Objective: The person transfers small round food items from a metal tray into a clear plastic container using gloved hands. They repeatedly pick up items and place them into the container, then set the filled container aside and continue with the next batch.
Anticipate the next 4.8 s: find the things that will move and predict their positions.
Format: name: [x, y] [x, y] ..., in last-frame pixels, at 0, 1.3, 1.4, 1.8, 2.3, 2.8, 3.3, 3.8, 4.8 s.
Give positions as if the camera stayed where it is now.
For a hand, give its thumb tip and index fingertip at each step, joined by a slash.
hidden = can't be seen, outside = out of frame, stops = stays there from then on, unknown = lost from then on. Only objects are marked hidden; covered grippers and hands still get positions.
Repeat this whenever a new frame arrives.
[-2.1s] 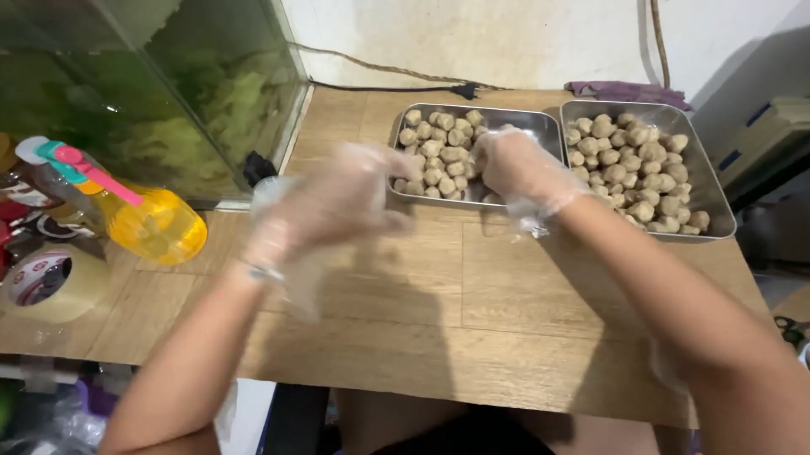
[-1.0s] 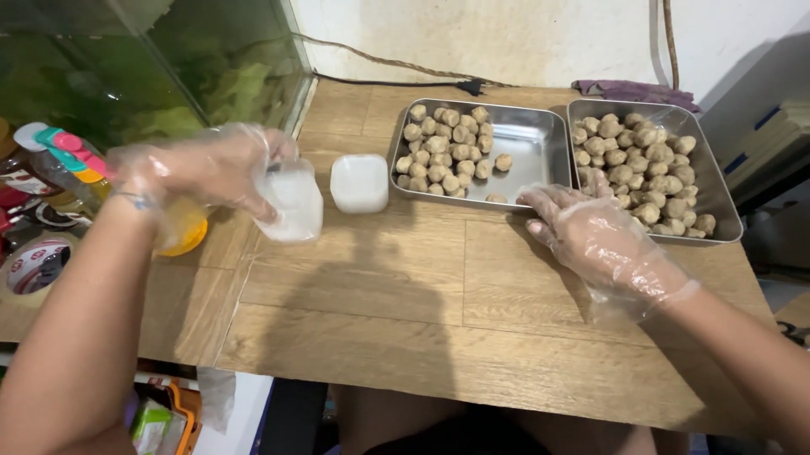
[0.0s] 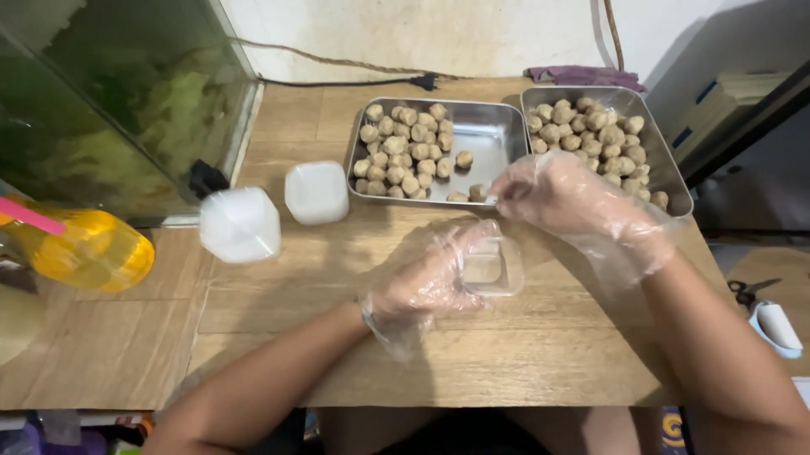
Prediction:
round beige food ball: [504, 198] [501, 270] stops
round beige food ball: [478, 192] [496, 252] stops
round beige food ball: [457, 197] [457, 197] [457, 197] [453, 192] [472, 241] [479, 249] stops
round beige food ball: [464, 159] [464, 159] [464, 159] [464, 159] [464, 159] [465, 162] [482, 264] [487, 274] [487, 274]
left hand: [481, 309]/[492, 220] [482, 303]/[491, 274] [481, 300]/[488, 274] [480, 298]/[481, 259] [485, 295]/[476, 238] [485, 301]/[473, 239] [488, 291]/[474, 242] [376, 285]/[370, 193] [353, 221]/[352, 157]
right hand: [503, 222]/[495, 209] [506, 262]/[501, 254] [497, 248]/[496, 240] [445, 206]/[457, 206] [487, 239]/[471, 226] [460, 182]/[456, 171] [496, 278]/[488, 265] [552, 176]/[537, 179] [522, 203]/[517, 193]

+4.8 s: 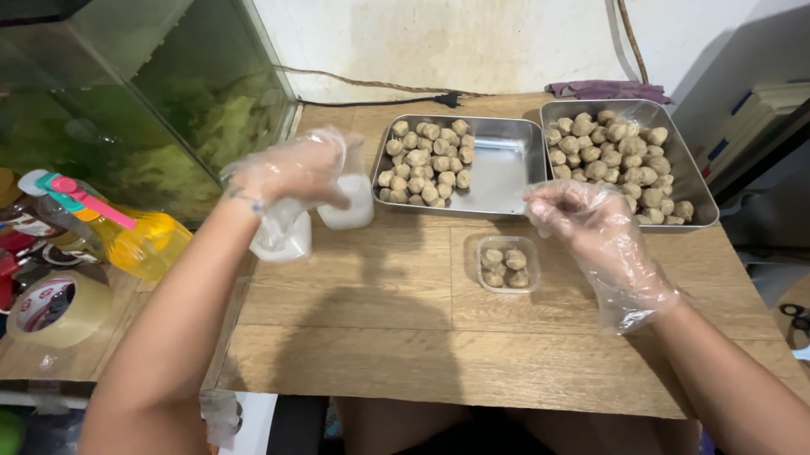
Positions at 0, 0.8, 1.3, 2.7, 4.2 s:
clear plastic container: [506, 264] [504, 265] [538, 281] hidden hidden
clear plastic lid: [344, 192] [504, 259] [538, 277] hidden hidden
clear plastic container: hidden hidden hidden [272, 223] [492, 270]
left hand: [369, 225]/[372, 168] [474, 253]/[471, 226] [534, 286]/[534, 259] [259, 266]/[253, 213] [494, 319]/[503, 239]
right hand: [525, 208]/[521, 199] [523, 303]/[548, 288] [489, 228]/[487, 196] [508, 230]/[508, 215] [489, 295]/[498, 295]

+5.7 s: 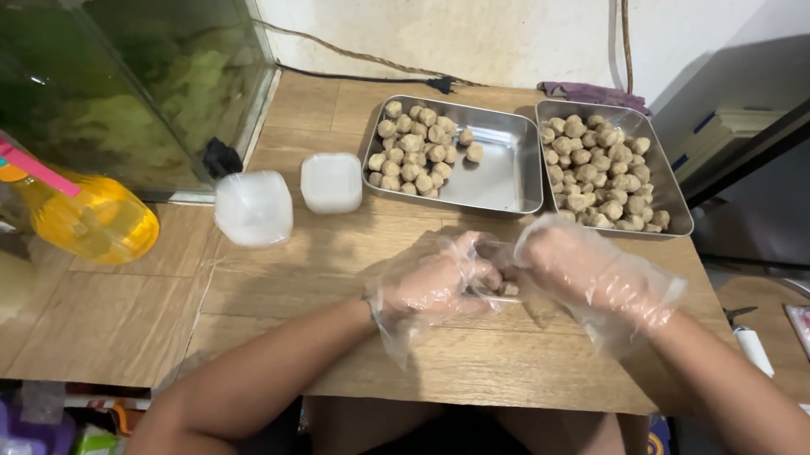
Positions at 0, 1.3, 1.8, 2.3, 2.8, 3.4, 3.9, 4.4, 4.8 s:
clear plastic container: [497, 274] [502, 275] [506, 270] [502, 272] [519, 276] [519, 276] [519, 276] [512, 273] [510, 273]
clear plastic lid: hidden hidden hidden hidden hidden [348, 183] [515, 231] [508, 264] [509, 268]
round beige food ball: [466, 136] [493, 263] [494, 262] [494, 262] [494, 262] [494, 262] [494, 262] [494, 262] hidden
round beige food ball: [475, 152] [475, 152] [480, 162] [499, 279] [506, 285] [506, 285] [506, 285] hidden hidden
left hand: [405, 349]/[491, 271] [497, 317]/[492, 256] [492, 317]/[495, 241] [503, 318]/[497, 231] [380, 249]/[351, 174] [336, 221]/[330, 176] [540, 276]/[554, 210] [499, 259]/[475, 215] [496, 268]/[482, 241]
right hand: [539, 272]/[544, 301] [477, 262]/[483, 255] [471, 175]/[470, 169] [483, 258]/[479, 249] [559, 198]/[546, 204] [543, 219]/[531, 221] [523, 280]/[532, 180] [526, 314]/[505, 241] [517, 287]/[503, 224]

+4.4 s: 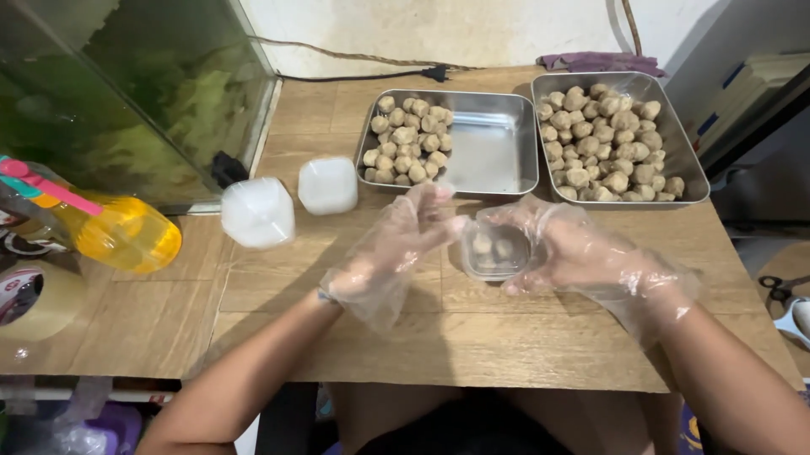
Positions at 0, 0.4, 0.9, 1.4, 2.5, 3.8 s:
clear plastic container: [496, 253] [494, 254] [618, 337] hidden hidden hidden
clear plastic lid: [496, 245] [495, 248] [618, 333] hidden hidden hidden
clear plastic container: hidden hidden hidden hidden [257, 210] [509, 282]
left hand: [474, 240]/[456, 199] [481, 249]/[472, 225] [581, 321]/[572, 297] [435, 182]/[414, 187] [273, 222]/[269, 158] [502, 319]/[532, 237]
right hand: [513, 292]/[490, 223] [497, 267]/[484, 205] [429, 117]/[427, 112] [465, 161]/[460, 157] [511, 188]/[499, 184] [405, 173]/[411, 164]

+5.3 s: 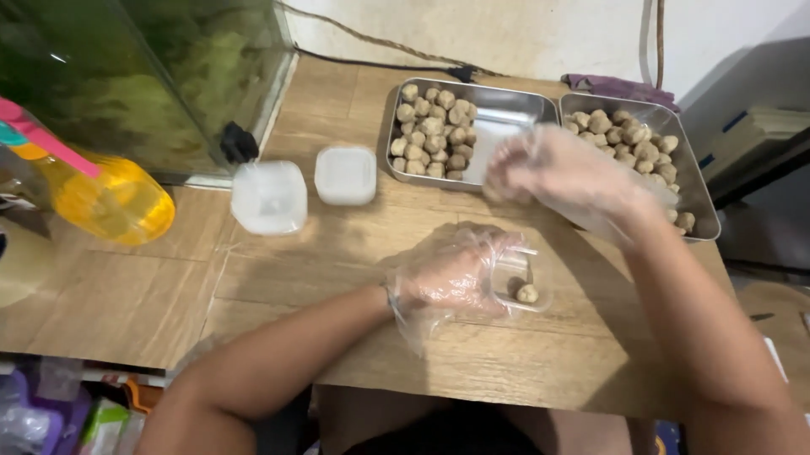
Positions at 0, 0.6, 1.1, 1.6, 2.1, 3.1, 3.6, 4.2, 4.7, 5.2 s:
clear plastic container: [520, 279] [523, 282] [522, 277] [515, 277] [522, 274] [525, 271] [525, 271] [525, 271] [523, 271] [626, 336]
clear plastic lid: hidden hidden hidden hidden hidden hidden [362, 166] [536, 235] [522, 265] [625, 332]
round beige food ball: [499, 187] [532, 269] [532, 269] [532, 269] [532, 269] [532, 269] [532, 269] hidden hidden hidden
round beige food ball: hidden hidden [514, 156] [510, 264] [508, 260] [508, 260] [508, 260] [508, 259] [508, 258] hidden
round beige food ball: hidden hidden hidden hidden [470, 132] [508, 280] [508, 280] [508, 280] [507, 278] hidden
left hand: [502, 309]/[522, 239] [510, 307]/[517, 236] [511, 319]/[519, 239] [503, 323]/[481, 268] [505, 325]/[520, 239] [386, 234]/[383, 178] [369, 217]/[390, 127] [586, 288]/[554, 209] [507, 258]/[497, 240] [590, 335]/[604, 326]
right hand: [499, 199]/[484, 190] [493, 176]/[487, 172] [497, 172]/[494, 162] [526, 273]/[522, 252] [468, 148]/[460, 148] [567, 217]/[566, 207] [559, 221]/[560, 212] [524, 283]/[517, 207] [533, 309]/[543, 289] [533, 109]/[524, 148]

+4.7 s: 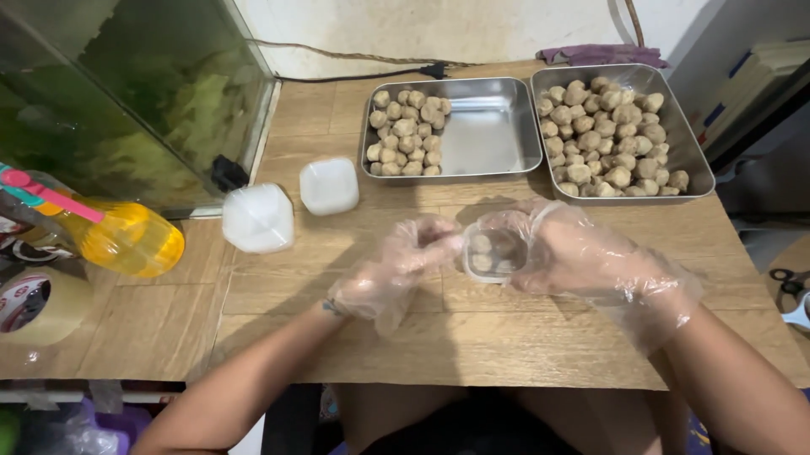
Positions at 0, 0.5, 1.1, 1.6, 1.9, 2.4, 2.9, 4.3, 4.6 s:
clear plastic container: [495, 254] [596, 306] hidden hidden hidden hidden hidden hidden hidden
clear plastic lid: [495, 249] [597, 302] hidden hidden hidden hidden hidden hidden hidden
clear plastic container: hidden hidden hidden [256, 212] [253, 215] [469, 280] [498, 281] [492, 261] [495, 262]
round beige food ball: hidden hidden hidden hidden hidden hidden [426, 162] [488, 269] [488, 269]
round beige food ball: hidden hidden hidden hidden hidden hidden hidden [439, 140] [485, 203]
left hand: [474, 244]/[469, 228] [563, 309]/[576, 298] [346, 229]/[333, 172] [241, 252]/[255, 199] [237, 253]/[241, 199] [454, 348]/[491, 274] [486, 328]/[507, 231] [484, 296]/[488, 210] [487, 301]/[486, 227]
right hand: [511, 290]/[522, 269] [467, 97]/[466, 135] [457, 147]/[459, 147] [492, 186]/[491, 180] [504, 185]/[502, 182] [507, 206]/[509, 201] [418, 172]/[417, 167] [431, 156]/[434, 146] [487, 221]/[465, 209]

